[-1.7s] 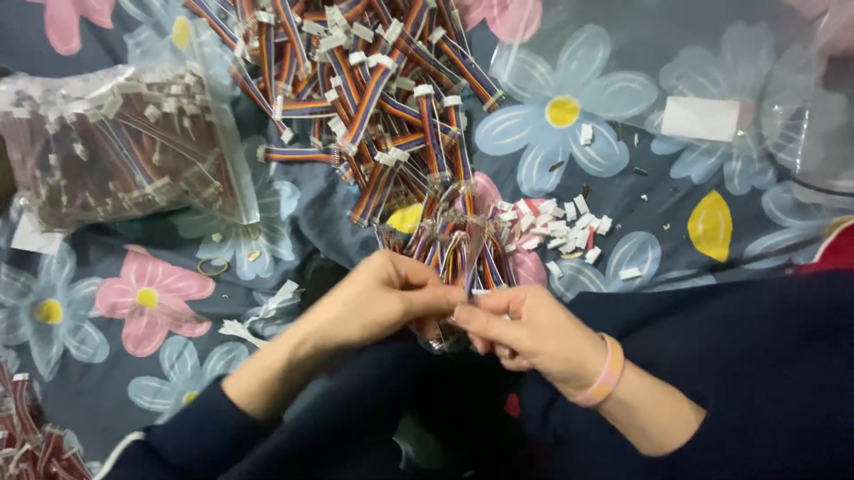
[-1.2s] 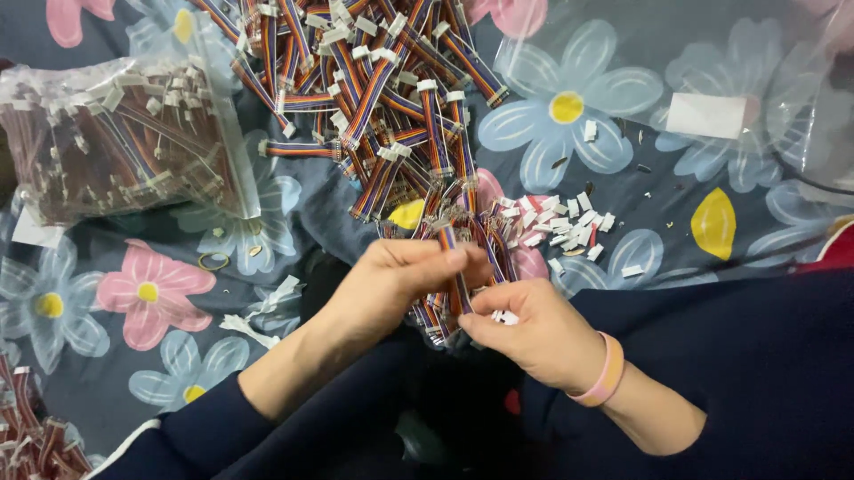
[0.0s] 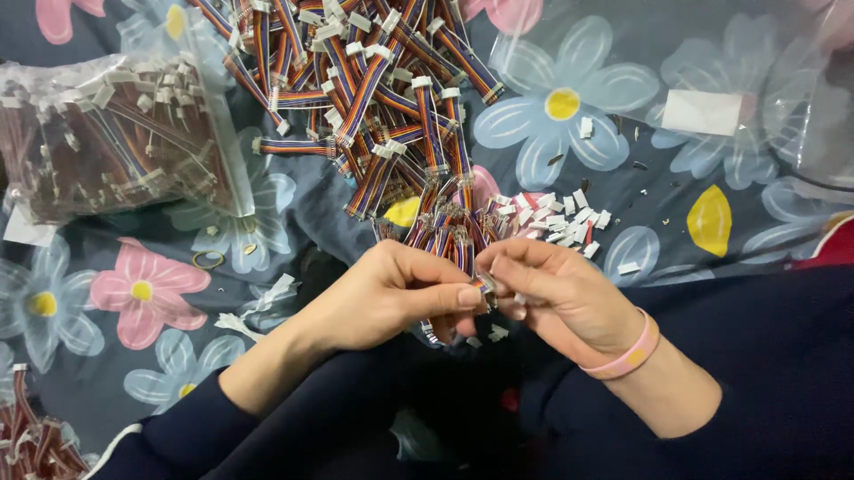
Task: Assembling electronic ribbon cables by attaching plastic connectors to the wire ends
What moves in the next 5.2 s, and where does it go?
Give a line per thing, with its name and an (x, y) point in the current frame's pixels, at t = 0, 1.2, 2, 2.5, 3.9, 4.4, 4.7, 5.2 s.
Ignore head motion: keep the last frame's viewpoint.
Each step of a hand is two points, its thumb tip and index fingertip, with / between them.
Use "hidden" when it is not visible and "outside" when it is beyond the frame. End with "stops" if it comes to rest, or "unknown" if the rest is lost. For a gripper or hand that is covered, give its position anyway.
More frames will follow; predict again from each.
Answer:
multicolored ribbon cable: (456, 292) (438, 295) (438, 291) (435, 293) (442, 293) (443, 283) (446, 283) (373, 184)
handful of white plastic connectors: (522, 296) (533, 280) (535, 279) (533, 278) (531, 282) (532, 280) (530, 281) (550, 270)
white plastic connector: (486, 277) (480, 283) (480, 283) (476, 287) (478, 288) (482, 277) (483, 277) (438, 214)
left hand: (478, 302)/(482, 313) (464, 306)/(460, 321) (469, 300)/(459, 310) (465, 307)/(454, 314) (459, 292)/(467, 312) (459, 283)/(460, 310) (459, 283)/(457, 305) (399, 231)/(389, 234)
right hand: (494, 264)/(475, 259) (488, 294)/(474, 271) (485, 292)/(480, 271) (480, 288)/(474, 273) (481, 293)/(475, 277) (479, 282)/(479, 266) (477, 281)/(477, 266) (525, 217)/(504, 224)

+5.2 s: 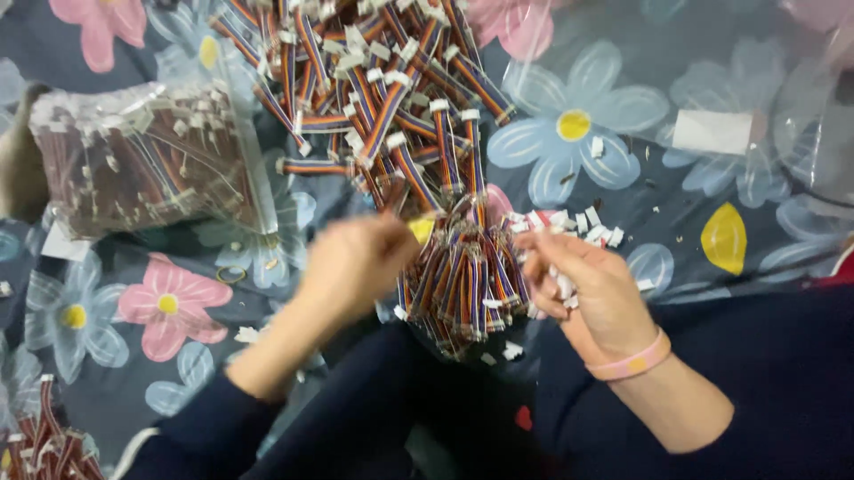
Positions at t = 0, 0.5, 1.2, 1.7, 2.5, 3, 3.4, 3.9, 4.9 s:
multicolored ribbon cable: hidden (470, 272) (455, 283) (480, 286) (453, 311) (455, 312) (453, 304) stops
handful of white plastic connectors: (564, 287) (511, 349) (527, 319) (538, 298) (545, 298) (545, 298) (545, 299) (547, 300) (538, 305)
white plastic connector: (455, 231) (414, 172) stops
left hand: (415, 247)/(406, 251) (466, 272)/(462, 293) (462, 253)/(486, 258) (495, 286)/(503, 296) (478, 317)/(473, 338) (478, 320)/(473, 340) (476, 310)/(469, 323) (479, 316)/(474, 326) (477, 318)/(473, 339)
right hand: (539, 235)/(518, 241) (471, 308)/(440, 333) (487, 295)/(468, 292) (521, 256)/(491, 243) (502, 299)/(483, 286) (501, 306)/(486, 285) (499, 308)/(483, 285) (497, 309)/(482, 288) (486, 309)/(479, 291)

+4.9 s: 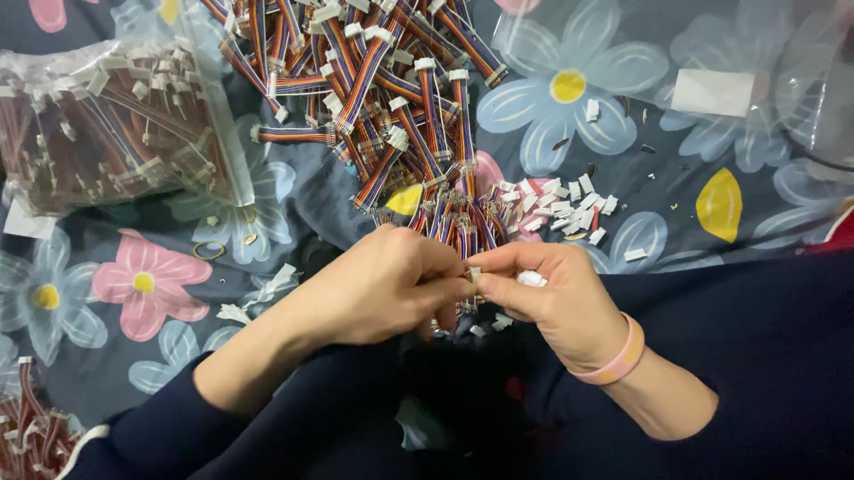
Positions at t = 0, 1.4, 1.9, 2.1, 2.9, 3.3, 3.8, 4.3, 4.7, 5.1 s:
multicolored ribbon cable: (440, 280) (445, 274) (449, 280) (450, 276) (377, 162) stops
multicolored ribbon cable: hidden hidden hidden hidden (424, 291) (434, 274) (459, 239) (449, 248) (466, 319) (490, 257)
handful of white plastic connectors: (531, 279) (533, 275) (531, 283) (532, 279) (516, 292) (508, 299) (513, 294) (518, 290) (527, 283) (536, 277)
white plastic connector: (475, 275) (481, 269) (482, 276) (483, 271) (386, 120) stops
left hand: (468, 292)/(463, 314) (457, 279)/(456, 304) (466, 285)/(453, 312) (468, 284)/(467, 310) (411, 250)/(394, 274) (435, 221)/(417, 262) (456, 241)/(426, 286) (446, 227)/(478, 222) (491, 300)/(511, 320) (481, 244)/(489, 267)
right hand: (478, 283)/(471, 265) (476, 273)/(471, 255) (479, 283)/(475, 268) (477, 274)/(472, 261) (470, 269)/(460, 276) (451, 300)/(457, 272) (473, 281)/(486, 300) (465, 293)/(454, 298) (487, 257)/(461, 264) (510, 222)/(479, 207)

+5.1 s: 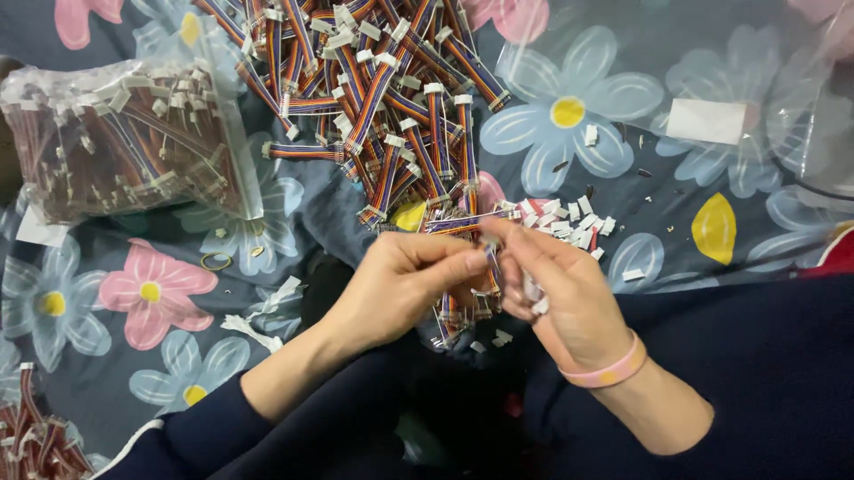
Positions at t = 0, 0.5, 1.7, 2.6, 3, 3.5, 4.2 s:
multicolored ribbon cable: (491, 273) (460, 289) (442, 296) (441, 293) (444, 289) (447, 296) (444, 296)
white plastic connector: hidden (487, 274) (483, 288) (476, 289) (480, 283) (481, 290) (479, 293)
left hand: (482, 260)/(490, 282) (481, 292)/(483, 319) (468, 304)/(454, 329) (470, 300)/(447, 327) (469, 293)/(445, 323) (466, 304)/(447, 328) (458, 300)/(455, 318)
right hand: (511, 239)/(480, 224) (491, 282)/(477, 271) (494, 296)/(481, 283) (476, 296)/(473, 289) (480, 292)/(476, 279) (478, 295)/(475, 288) (478, 295)/(475, 280)

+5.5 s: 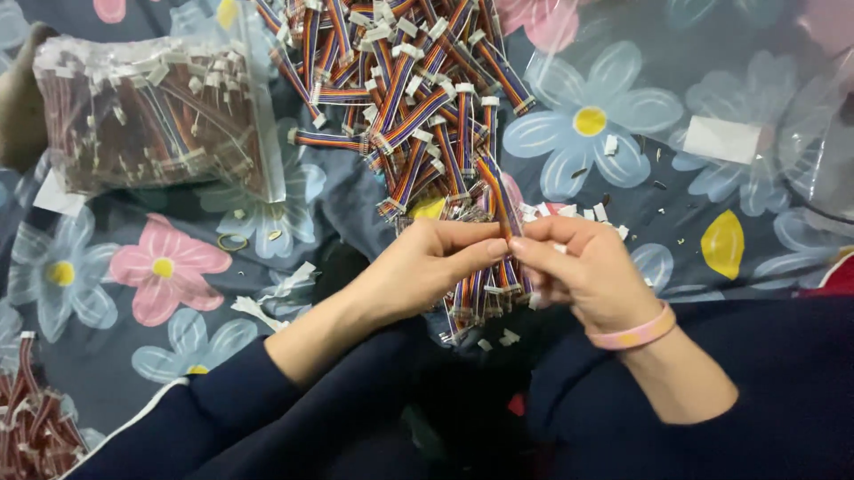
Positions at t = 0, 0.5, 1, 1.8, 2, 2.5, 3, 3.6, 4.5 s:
multicolored ribbon cable: (500, 203) (494, 211) (500, 235) (488, 246) (490, 264) (488, 273) (489, 273) (484, 282) (479, 285)
white plastic connector: hidden hidden hidden (532, 241) (522, 251) (519, 253) (522, 263) (520, 270) (517, 276)
left hand: (515, 250)/(530, 227) (505, 230)/(522, 229) (511, 250)/(529, 259) (503, 239)/(507, 268) (514, 264)/(515, 290) (511, 279)/(523, 293) (517, 282)/(523, 291) (508, 291)/(510, 302) (503, 295)/(498, 307)
right hand: (511, 242)/(510, 241) (501, 264)/(504, 266) (544, 229)/(518, 230) (531, 243)/(503, 220) (529, 238)/(510, 241) (525, 258)/(505, 241) (530, 255)/(513, 248) (529, 275)/(510, 263) (526, 280)/(510, 265)

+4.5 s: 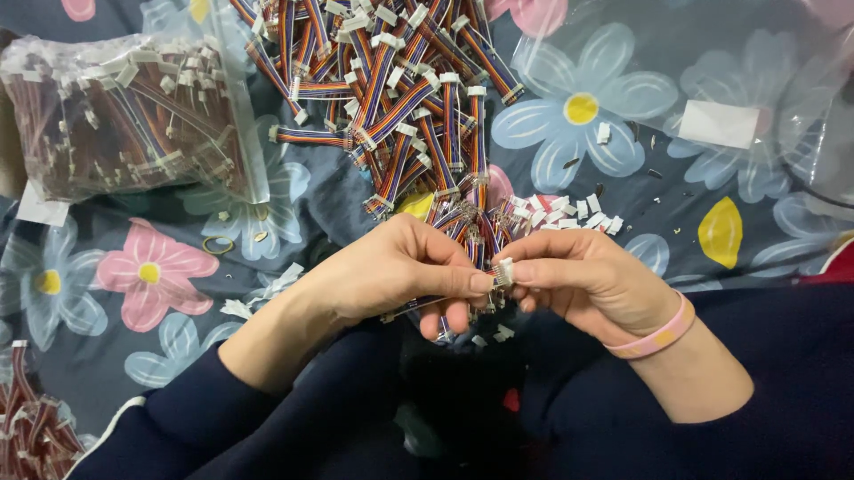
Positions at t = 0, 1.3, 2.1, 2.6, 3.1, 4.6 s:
multicolored ribbon cable: (464, 281) (464, 277) (454, 277) (454, 278) (454, 268) (408, 118)
handful of white plastic connectors: hidden (548, 266) (540, 273) (536, 278) (537, 272) (510, 306)
white plastic connector: (504, 271) (500, 269) (489, 274) (491, 274) (489, 270) (389, 71)
left hand: (488, 293)/(484, 305) (479, 293)/(486, 311) (467, 274)/(460, 306) (474, 274)/(457, 303) (473, 259)/(476, 268) (471, 259)/(467, 265)
right hand: (514, 275)/(497, 260) (497, 270)/(496, 255) (486, 271)/(488, 253) (483, 277)/(486, 261) (483, 268)/(485, 251) (482, 269)/(478, 291)

